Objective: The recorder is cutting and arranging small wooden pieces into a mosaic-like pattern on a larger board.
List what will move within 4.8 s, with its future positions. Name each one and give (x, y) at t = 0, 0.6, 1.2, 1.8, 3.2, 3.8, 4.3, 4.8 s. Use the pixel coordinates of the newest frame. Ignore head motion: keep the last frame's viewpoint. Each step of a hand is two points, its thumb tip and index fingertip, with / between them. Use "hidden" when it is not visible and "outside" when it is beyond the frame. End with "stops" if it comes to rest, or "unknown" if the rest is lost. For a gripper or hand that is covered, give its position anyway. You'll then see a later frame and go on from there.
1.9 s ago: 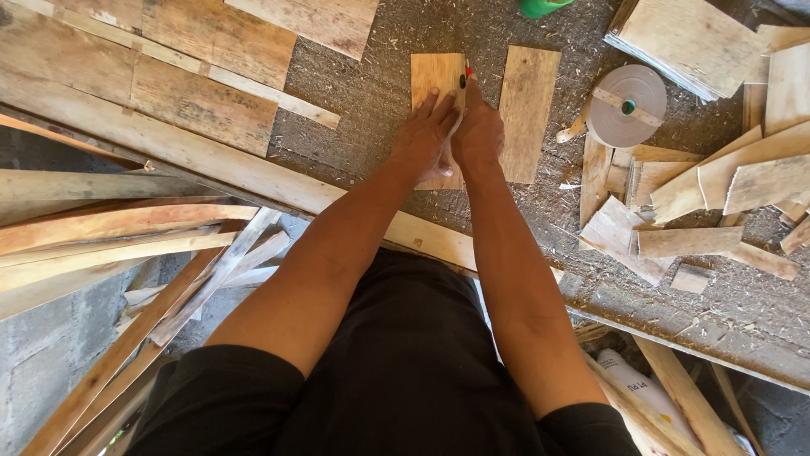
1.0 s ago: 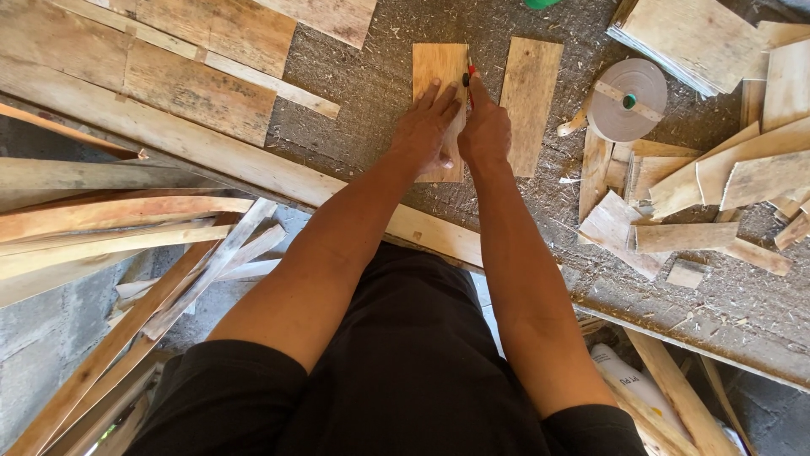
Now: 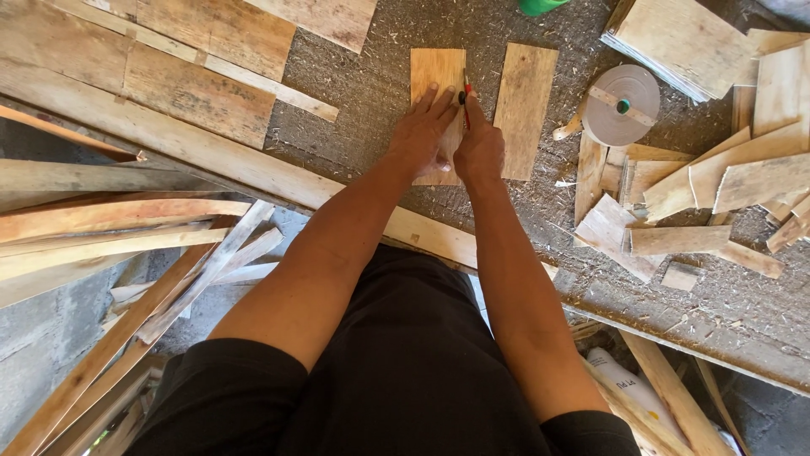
red utility knife: (467, 98) (467, 106) (467, 111) (467, 129) (473, 105) (468, 109) stops
right hand: (468, 130)/(472, 93) (466, 139)/(472, 102) (468, 141)/(472, 108) (473, 153)/(472, 121) (478, 130)/(483, 90) (465, 131)/(477, 95) (463, 133)/(473, 98) (466, 139)/(474, 102)

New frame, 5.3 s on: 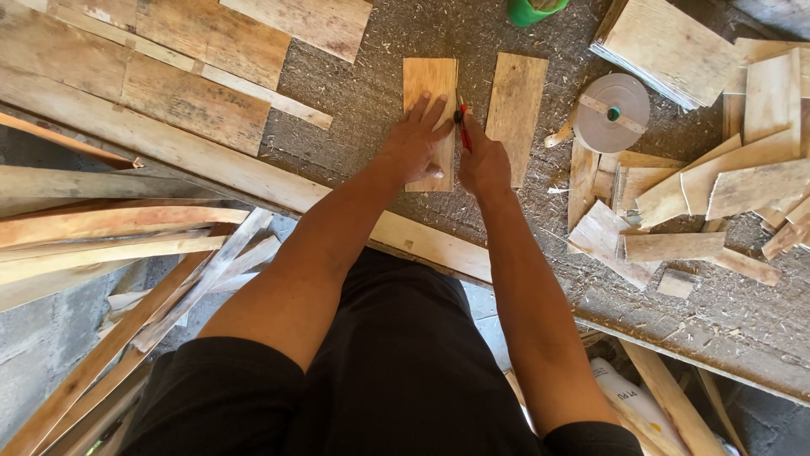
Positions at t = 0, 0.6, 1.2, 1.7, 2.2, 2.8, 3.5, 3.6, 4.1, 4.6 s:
red utility knife: (463, 127) (460, 133) (461, 139) (468, 155) (543, 201) (544, 209) stops
orange-tan wood veneer rectangle: (429, 124) (428, 124) (428, 123) (429, 124) (431, 125) (433, 129) (435, 130) (436, 131) (453, 132) (397, 140)
thin wood sliver: hidden hidden (448, 128) (448, 128) (448, 128) (463, 140) (569, 244) (569, 244) (569, 244) hidden
left hand: (438, 179)/(454, 117) (438, 177)/(454, 117) (436, 176)/(453, 118) (436, 177)/(452, 119) (438, 179)/(446, 116) (420, 209)/(413, 180) (422, 171)/(402, 136) (424, 166)/(400, 129) (424, 158)/(421, 154) (401, 143)/(411, 150)
right hand: (464, 152)/(470, 111) (463, 159)/(469, 120) (463, 163)/(468, 126) (474, 179)/(475, 139) (531, 219)/(547, 217) (480, 148)/(482, 142) (587, 308)/(591, 301) (590, 340)/(596, 334) (559, 282)/(563, 275) (442, 203)/(425, 204)

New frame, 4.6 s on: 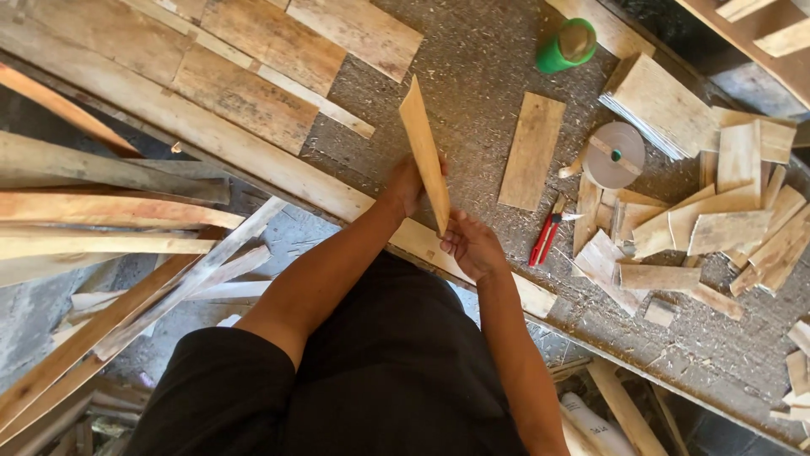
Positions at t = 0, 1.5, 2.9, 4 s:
orange-tan wood veneer rectangle: (425, 152) (394, 106) stops
left hand: (433, 154)/(441, 161) (312, 100)/(321, 92) (308, 112)/(325, 89) (307, 110)/(323, 87)
right hand: (466, 212)/(447, 213) (441, 132)/(443, 130) (434, 134)/(446, 129) (434, 133)/(445, 127)

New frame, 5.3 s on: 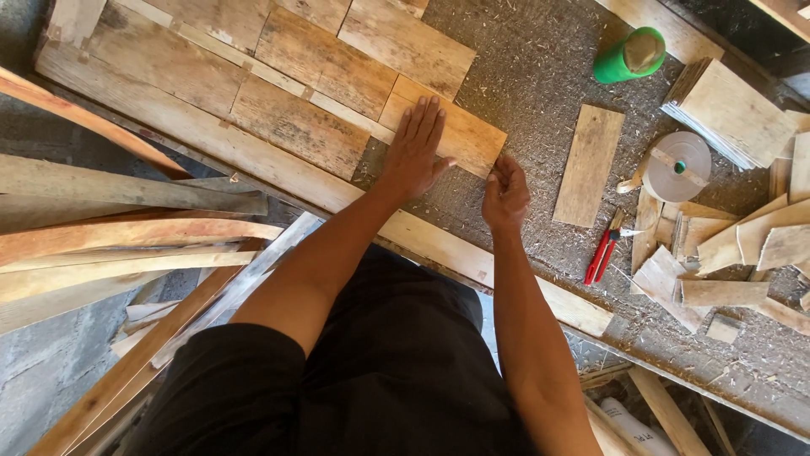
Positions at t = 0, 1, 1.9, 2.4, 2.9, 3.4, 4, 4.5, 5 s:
yellowish wood veneer rectangle: (738, 111) (738, 111) (738, 111) (738, 111) (738, 111) (738, 111) (722, 86) (730, 86) (781, 77)
left hand: (458, 156)/(440, 105) (455, 139)/(446, 91) (493, 259)/(502, 224) (502, 256)/(508, 227) (507, 229)/(509, 209) (510, 226)/(513, 207) (513, 229)/(518, 211) stops
right hand: (495, 174)/(505, 157) (498, 189)/(515, 168) (562, 272)/(579, 260) (608, 234)/(623, 220) (699, 163)/(741, 134) (719, 141)/(778, 80) (718, 137)/(764, 70) (722, 135)/(770, 72) (727, 132)/outside

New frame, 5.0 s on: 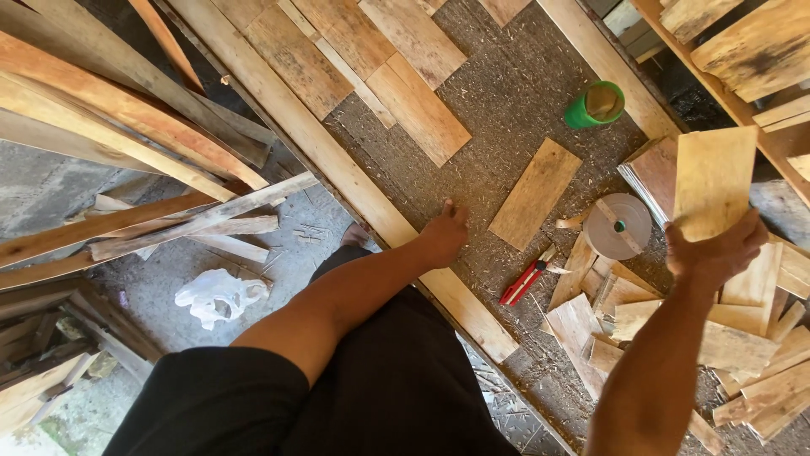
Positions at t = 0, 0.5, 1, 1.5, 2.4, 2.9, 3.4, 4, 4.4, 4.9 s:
yellowish wood veneer rectangle: (713, 184) (441, 206) (410, 178) (392, 155) (386, 149) stops
left hand: (446, 247)/(455, 230) (418, 183)/(425, 187) (371, 158)/(374, 153) (339, 133)/(335, 121) (340, 145)/(341, 131) (338, 143)/(338, 132) (337, 143)/(337, 130) (338, 142)/(338, 129) (341, 144)/(340, 128) (344, 149)/(342, 128)
right hand: (665, 228)/(761, 211) (452, 244)/(488, 210) (454, 234)/(462, 229) (441, 205)/(438, 208) (430, 194)/(430, 199) (425, 197)/(431, 201) (420, 198)/(443, 194) (411, 200)/(449, 181) stops

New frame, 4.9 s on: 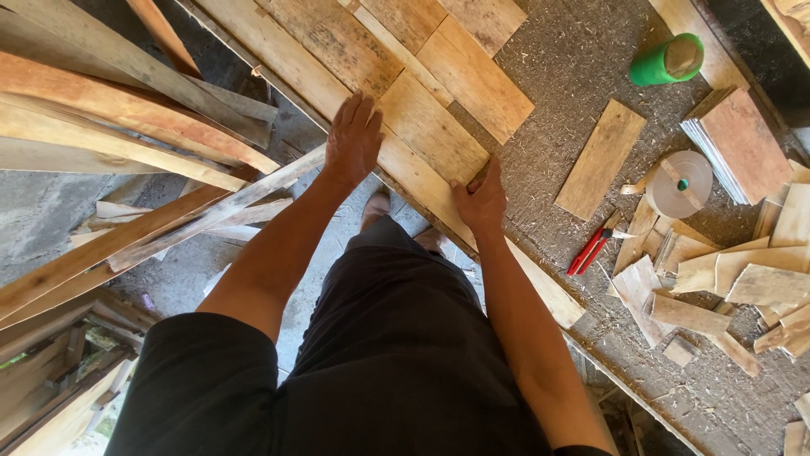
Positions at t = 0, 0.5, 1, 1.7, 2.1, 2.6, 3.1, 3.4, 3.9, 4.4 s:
red utility knife: (591, 248) (591, 248) (591, 248) (591, 248) (591, 248) (591, 248) (591, 248) (591, 260) (606, 301) (638, 322)
small pale strip of tape: (623, 234) (623, 234) (623, 234) (623, 234) (623, 234) (623, 234) (623, 234) (623, 234) (621, 255) (607, 241)
left hand: (382, 135)/(379, 112) (441, 138)/(431, 96) (441, 138)/(432, 95) (440, 137)/(431, 95) (441, 139)/(432, 93) (446, 161)/(446, 107) (445, 222)/(448, 218) (531, 258)/(524, 252) (625, 240)/(631, 240) (610, 243)/(620, 243)
right hand: (454, 184)/(497, 154) (450, 185)/(496, 156) (449, 185)/(496, 154) (449, 184)/(493, 156) (447, 184)/(496, 154) (451, 193)/(501, 165) (553, 269)/(590, 269) (564, 273)/(594, 271) (587, 314)/(601, 310) (622, 337)/(628, 330)

